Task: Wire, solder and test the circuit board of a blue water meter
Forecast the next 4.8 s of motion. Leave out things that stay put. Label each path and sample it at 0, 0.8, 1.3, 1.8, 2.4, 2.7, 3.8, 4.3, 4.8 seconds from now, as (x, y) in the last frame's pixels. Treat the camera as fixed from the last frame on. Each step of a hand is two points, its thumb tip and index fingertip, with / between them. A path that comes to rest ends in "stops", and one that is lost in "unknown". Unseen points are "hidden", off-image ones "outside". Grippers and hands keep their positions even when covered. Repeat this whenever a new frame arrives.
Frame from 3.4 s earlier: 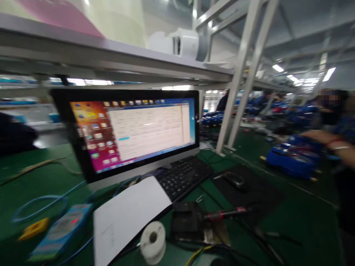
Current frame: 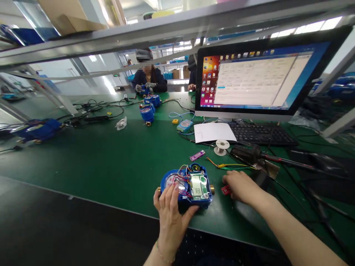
blue water meter with open circuit board: (186, 186) (194, 188) (194, 207) (194, 207) (194, 207) (195, 206) hidden (191, 207) (192, 205)
red lighter: (226, 190) (216, 181) (201, 183) (208, 179) (200, 181) (204, 179) hidden hidden (222, 240)
left hand: (194, 204)/(177, 186) (185, 178)/(188, 180) (192, 201)/(194, 204) (188, 204)/(193, 210) (187, 202)/(192, 203) (185, 203)/(191, 203) unknown
right hand: (234, 191)/(227, 187) (212, 179)/(207, 174) (194, 188)/(193, 196) (201, 185)/(200, 193) (196, 194)/(194, 197) (198, 196)/(190, 187) unknown

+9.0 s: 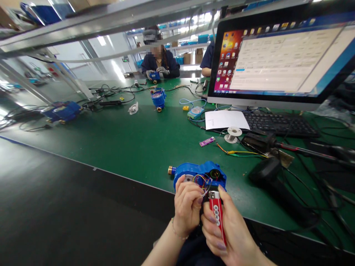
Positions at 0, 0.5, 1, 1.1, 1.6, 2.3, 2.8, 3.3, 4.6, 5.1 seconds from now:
blue water meter with open circuit board: (200, 179) (200, 179) (200, 178) (200, 179) (200, 179) (200, 178) (201, 178) (203, 164) (199, 162) (199, 162)
red lighter: (217, 214) (217, 213) (218, 218) (218, 219) (218, 221) (216, 218) (246, 175) (222, 160) stops
left hand: (199, 197)/(204, 200) (199, 196)/(204, 200) (199, 197)/(203, 200) (199, 196)/(203, 199) (199, 196)/(203, 200) (200, 196)/(203, 199) (197, 176)/(202, 180) (197, 147)/(197, 155) (189, 178)/(193, 176) (212, 200)/(211, 206)
right hand: (214, 189)/(211, 218) (212, 192)/(213, 215) (212, 196)/(212, 221) (212, 197)/(213, 224) (214, 196)/(215, 228) (211, 197)/(215, 226) (244, 163)/(233, 172) (214, 144)/(210, 142) (240, 164)/(235, 165) (228, 148)/(231, 147)

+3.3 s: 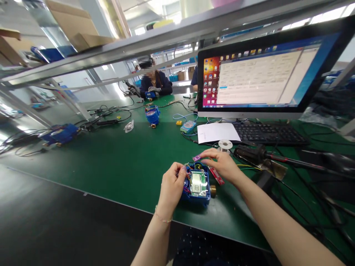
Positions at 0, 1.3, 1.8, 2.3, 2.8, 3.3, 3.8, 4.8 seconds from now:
yellow and green clip test leads: (244, 166) (244, 166) (220, 163) (288, 136) (250, 219) (184, 239) (198, 210) (197, 194)
left hand: (185, 166)/(186, 174) (176, 202)/(179, 200) (200, 228)/(199, 234) (222, 213)/(228, 221) (217, 190)/(222, 190) (181, 208)/(182, 204) (195, 208)/(197, 203) (196, 201)/(197, 198)
right hand: (202, 161)/(199, 159) (230, 181)/(226, 182) (220, 162)/(224, 161) (289, 139)/(283, 137) (250, 226)/(241, 222) unknown

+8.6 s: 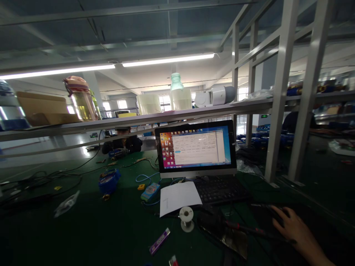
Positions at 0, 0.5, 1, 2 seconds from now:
right hand: (275, 218)/(273, 207) (274, 216)/(272, 208) outside outside

